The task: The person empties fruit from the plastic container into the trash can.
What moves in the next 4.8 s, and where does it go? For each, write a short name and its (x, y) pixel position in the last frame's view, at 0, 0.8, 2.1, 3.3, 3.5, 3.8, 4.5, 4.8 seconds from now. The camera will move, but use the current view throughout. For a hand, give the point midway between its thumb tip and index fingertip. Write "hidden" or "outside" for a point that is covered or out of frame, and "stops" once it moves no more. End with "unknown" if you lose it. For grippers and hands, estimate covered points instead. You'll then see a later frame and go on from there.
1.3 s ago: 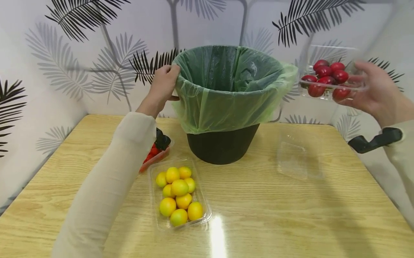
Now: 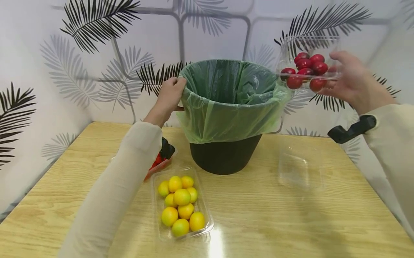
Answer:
clear plastic fruit container: (309, 64) (289, 60) (262, 61) (251, 66) (251, 67) (249, 68) (249, 67) (254, 62)
bunch of dark red plums: (307, 71) (285, 67) (261, 71) (239, 95) (241, 93) (238, 95) hidden hidden
right hand: (322, 62) (288, 59) (265, 68) (259, 75) (259, 75) (258, 76) (259, 76) (261, 72)

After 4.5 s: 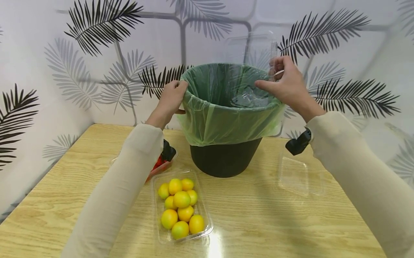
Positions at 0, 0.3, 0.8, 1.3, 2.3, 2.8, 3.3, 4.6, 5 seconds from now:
clear plastic fruit container: (250, 71) (255, 66) (281, 52) (309, 52) (338, 90) (331, 118) (315, 156) (266, 205) (263, 215)
right hand: (259, 79) (262, 76) (277, 62) (303, 56) (340, 90) (328, 125) (315, 157) (272, 197) (266, 202)

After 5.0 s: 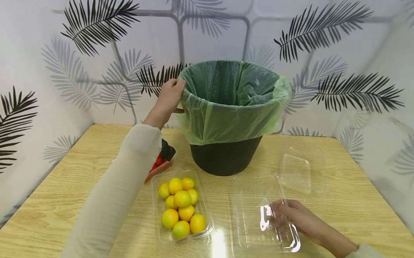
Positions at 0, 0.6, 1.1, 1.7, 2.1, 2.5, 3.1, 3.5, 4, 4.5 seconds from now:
left hand: (188, 86) (188, 86) (188, 86) (188, 86) (188, 86) (188, 86) (189, 87) (188, 85) (180, 90) (172, 105)
right hand: (267, 201) (269, 203) (270, 200) (275, 195) (279, 186) (281, 170) (278, 145) (280, 120) (278, 100) (280, 87)

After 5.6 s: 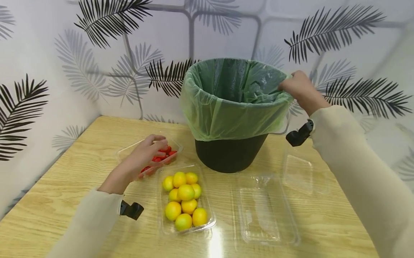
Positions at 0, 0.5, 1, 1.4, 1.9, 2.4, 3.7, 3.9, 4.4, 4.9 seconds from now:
clear plastic fruit container: (185, 199) (185, 199) (185, 199) (185, 199) (185, 199) (181, 202) (173, 210) (173, 209) (178, 203) (179, 201)
bunch of yellow lemons: (185, 200) (185, 200) (185, 200) (185, 200) (185, 200) (183, 202) (173, 211) (173, 210) (178, 202) (179, 200)
left hand: (171, 139) (168, 152) (161, 167) (162, 174) (169, 181) (169, 184) (164, 188) (164, 187) (165, 185) (167, 185)

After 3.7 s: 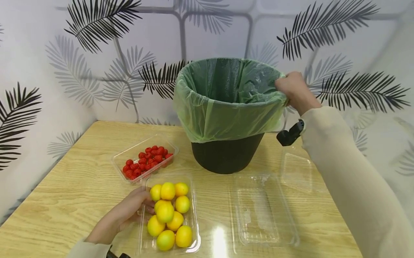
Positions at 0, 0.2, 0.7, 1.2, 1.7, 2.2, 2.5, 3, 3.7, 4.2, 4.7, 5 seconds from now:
clear plastic fruit container: (169, 214) (169, 213) (174, 206) (174, 205) (163, 194) (147, 169) (141, 158) (136, 133) (133, 94) (134, 71) (147, 55) (157, 51)
bunch of yellow lemons: (169, 215) (169, 214) (173, 206) (174, 203) (164, 193) (148, 169) (141, 158) (138, 134) (134, 96) (133, 73) (147, 56) (159, 51)
left hand: (160, 191) (159, 191) (161, 189) (163, 189) (153, 177) (136, 155) (130, 145) (126, 121) (124, 83) (119, 61) (130, 49) (140, 40)

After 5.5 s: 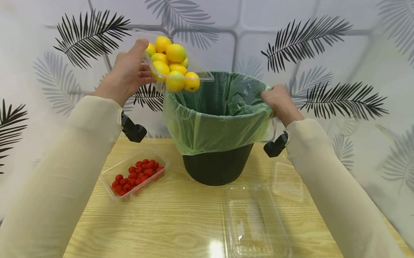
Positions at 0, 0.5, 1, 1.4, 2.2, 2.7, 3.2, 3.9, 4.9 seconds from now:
clear plastic fruit container: (173, 63) (195, 71) (201, 77) (204, 81) (204, 78) (204, 77) (204, 73) (209, 71) (210, 70)
bunch of yellow lemons: (171, 64) (194, 73) (201, 80) (202, 84) (204, 83) (204, 80) (204, 76) (208, 73) (214, 98)
left hand: (154, 53) (175, 62) (186, 67) (189, 72) (190, 63) (190, 61) (194, 57) (200, 54) (199, 51)

